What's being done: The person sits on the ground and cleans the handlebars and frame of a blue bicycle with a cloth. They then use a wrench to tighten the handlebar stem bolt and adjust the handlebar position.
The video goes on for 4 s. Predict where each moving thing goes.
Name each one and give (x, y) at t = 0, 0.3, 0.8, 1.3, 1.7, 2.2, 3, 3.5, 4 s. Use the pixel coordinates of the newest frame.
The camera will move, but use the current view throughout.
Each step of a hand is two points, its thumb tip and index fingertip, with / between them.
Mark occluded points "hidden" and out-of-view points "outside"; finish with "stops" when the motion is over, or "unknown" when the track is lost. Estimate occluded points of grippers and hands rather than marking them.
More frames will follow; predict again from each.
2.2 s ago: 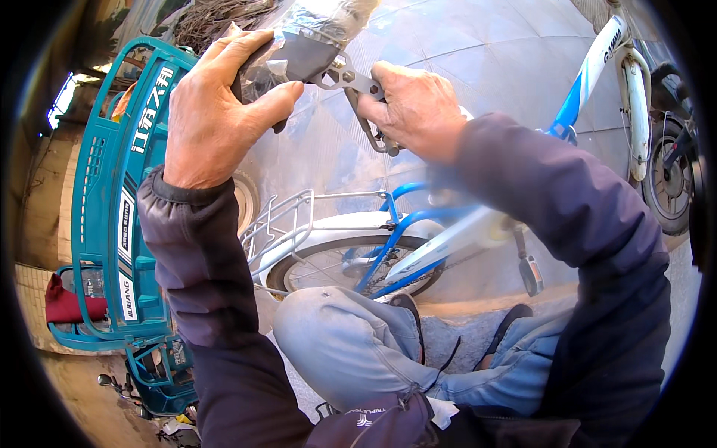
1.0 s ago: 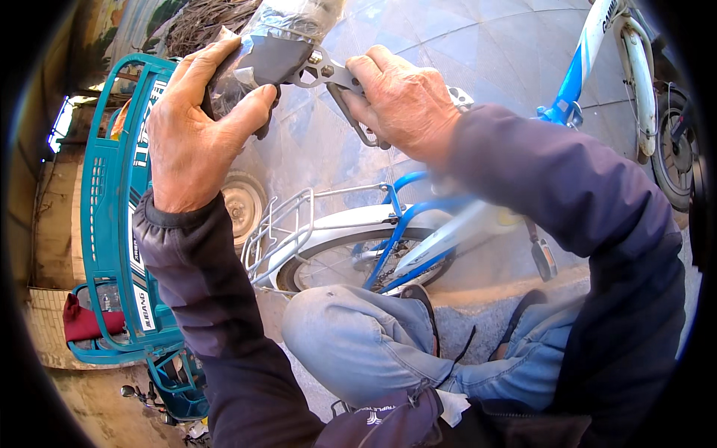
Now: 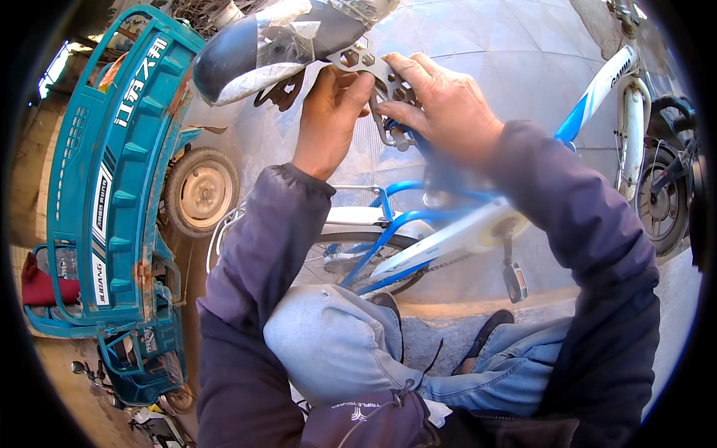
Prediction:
flat silver multi-hole wrench: (378, 71) (378, 70) (374, 70) (372, 71) (372, 71) (371, 69) (372, 64) (387, 91) (396, 76)
left hand: (366, 78)/(365, 72) (376, 88)/(375, 58) (386, 91)/(377, 58) (391, 107)/(377, 60) (391, 109)/(372, 58) (398, 96)/(381, 67) (393, 82)/(377, 71) (366, 95)/(384, 74) (357, 95)/(385, 78)
right hand: (382, 108)/(390, 60) (390, 108)/(389, 61) (397, 105)/(397, 65) (395, 101)/(396, 63) (397, 101)/(396, 62) (397, 98)/(395, 62) (403, 85)/(400, 52) (416, 119)/(416, 98) (418, 83)/(412, 95)

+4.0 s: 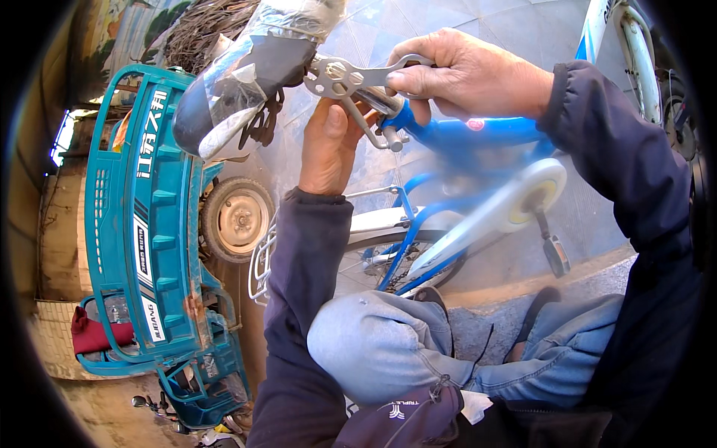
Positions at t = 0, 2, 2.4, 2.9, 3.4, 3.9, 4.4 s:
flat silver multi-hole wrench: (370, 76) (342, 79) (351, 66) (350, 87) (347, 85) (349, 80) (347, 68)
left hand: (332, 109)/(366, 79) (357, 102)/(379, 79) (314, 70)/(336, 59) (309, 73)/(324, 67) (308, 73)/(328, 68) (312, 70)/(332, 64) (369, 73)/(362, 60)
right hand: (392, 78)/(394, 90) (354, 79)/(386, 94) (353, 76)/(389, 84) (365, 112)/(370, 62) (360, 109)/(366, 60) (364, 104)/(377, 65) (369, 85)/(374, 54)

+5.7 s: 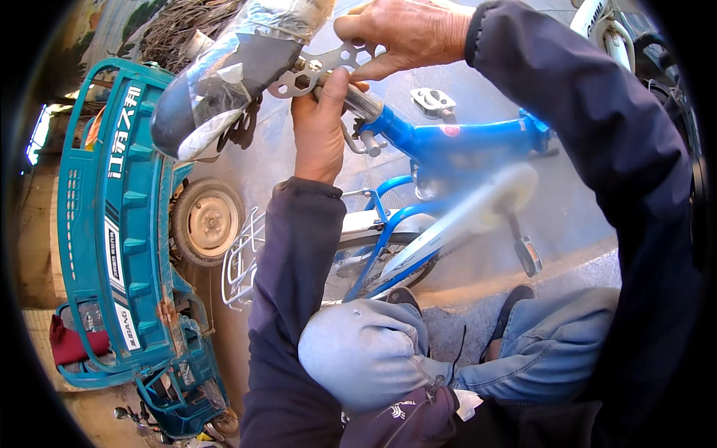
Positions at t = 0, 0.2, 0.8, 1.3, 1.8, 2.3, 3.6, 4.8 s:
flat silver multi-hole wrench: (329, 60) (316, 61) (312, 62) (315, 63) (317, 52) (317, 55) (332, 105) (320, 100)
left hand: (337, 70)/(343, 68) (316, 70)/(336, 75) (312, 64)/(340, 74) (328, 65)/(338, 85) (333, 54)/(338, 80) (326, 70)/(342, 81) (302, 81)/(326, 76) (294, 84)/(337, 75)
right hand: (357, 72)/(364, 41) (341, 74)/(353, 61) (331, 54)/(343, 74) (341, 42)/(347, 69) (341, 20)/(347, 50) (345, 27)/(352, 53) (367, 117)/(365, 128) (346, 111)/(347, 117)

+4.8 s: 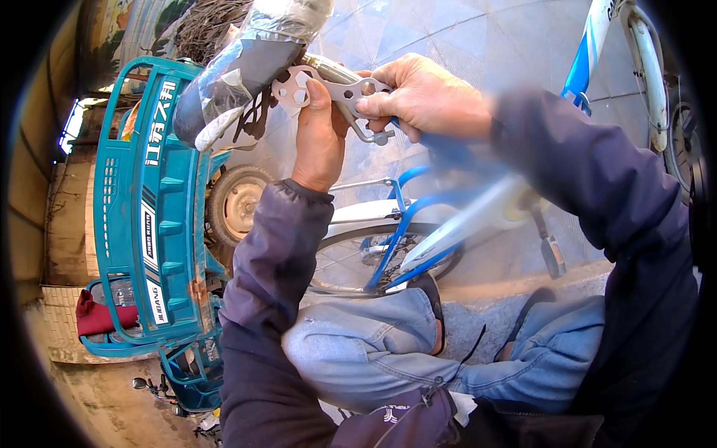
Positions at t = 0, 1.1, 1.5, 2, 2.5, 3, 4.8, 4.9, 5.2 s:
flat silver multi-hole wrench: (335, 93) (343, 87) (341, 85) (343, 86) (348, 67) (361, 96) (356, 112) (348, 110) (309, 127)
left hand: (306, 79)/(352, 68) (276, 84)/(328, 56) (268, 87)/(325, 55) (265, 87)/(327, 57) (275, 87)/(329, 60) (302, 100)/(331, 59) (295, 91)/(327, 54) (292, 91)/(323, 54) (277, 83)/(319, 51)
right hand: (359, 103)/(363, 108) (366, 93)/(378, 114) (368, 82)/(378, 109) (368, 76)/(383, 107) (370, 60)/(386, 75) (391, 93)/(399, 124) (358, 134)/(347, 148) (356, 133)/(344, 147) (320, 151)/(311, 164)

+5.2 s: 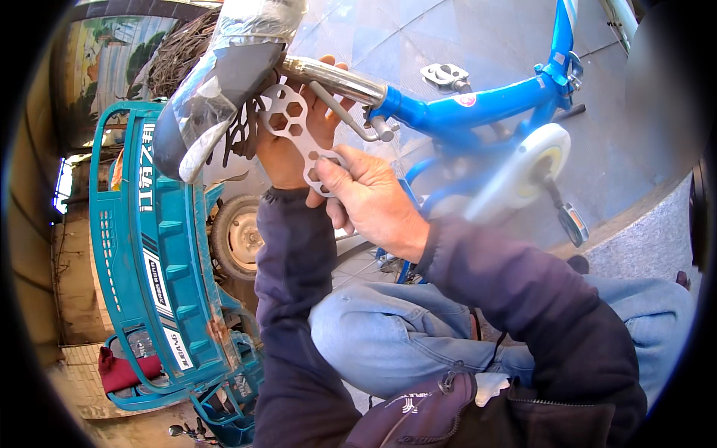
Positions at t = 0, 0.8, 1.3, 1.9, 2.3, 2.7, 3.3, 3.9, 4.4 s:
flat silver multi-hole wrench: (303, 139) (288, 134) (273, 135) (276, 134) (277, 131) (275, 132) (276, 133) (293, 129) (291, 130)
left hand: (259, 100)/(297, 59) (286, 188)/(278, 177) (260, 126)/(281, 96) (265, 103)/(303, 63) (278, 85)/(312, 56) (278, 83)/(319, 50) (273, 93)/(317, 62) (282, 83)/(326, 51) (282, 90)/(325, 58)
right hand: (319, 163)/(312, 179) (291, 165)/(283, 179) (268, 165)/(276, 189) (267, 159)/(273, 172) (268, 152)/(263, 170) (267, 147)/(259, 181) (265, 163)/(258, 176) (287, 161)/(279, 159) (287, 166)/(281, 168)

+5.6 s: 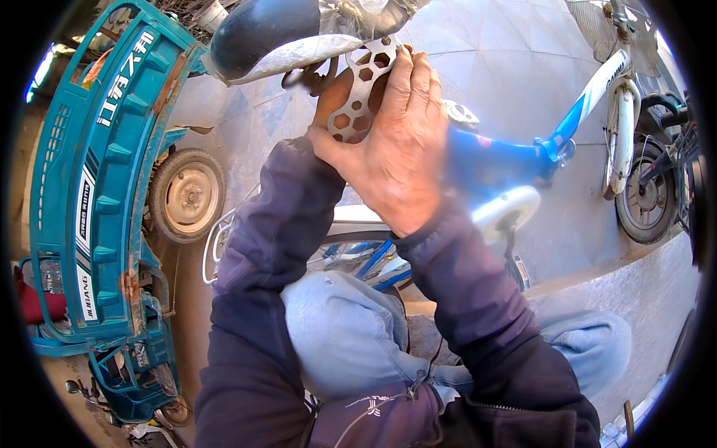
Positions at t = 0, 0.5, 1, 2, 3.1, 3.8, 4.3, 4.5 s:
flat silver multi-hole wrench: (362, 90) (368, 94) (399, 83) (376, 95) (346, 97) (316, 91) (326, 90) (328, 88)
right hand: (329, 127)/(410, 55) (352, 133)/(408, 50) (402, 119)/(412, 60) (366, 135)/(394, 97) (328, 122)/(325, 124) (290, 103)/(282, 110) (293, 112)/(281, 122) (290, 104)/(267, 112)

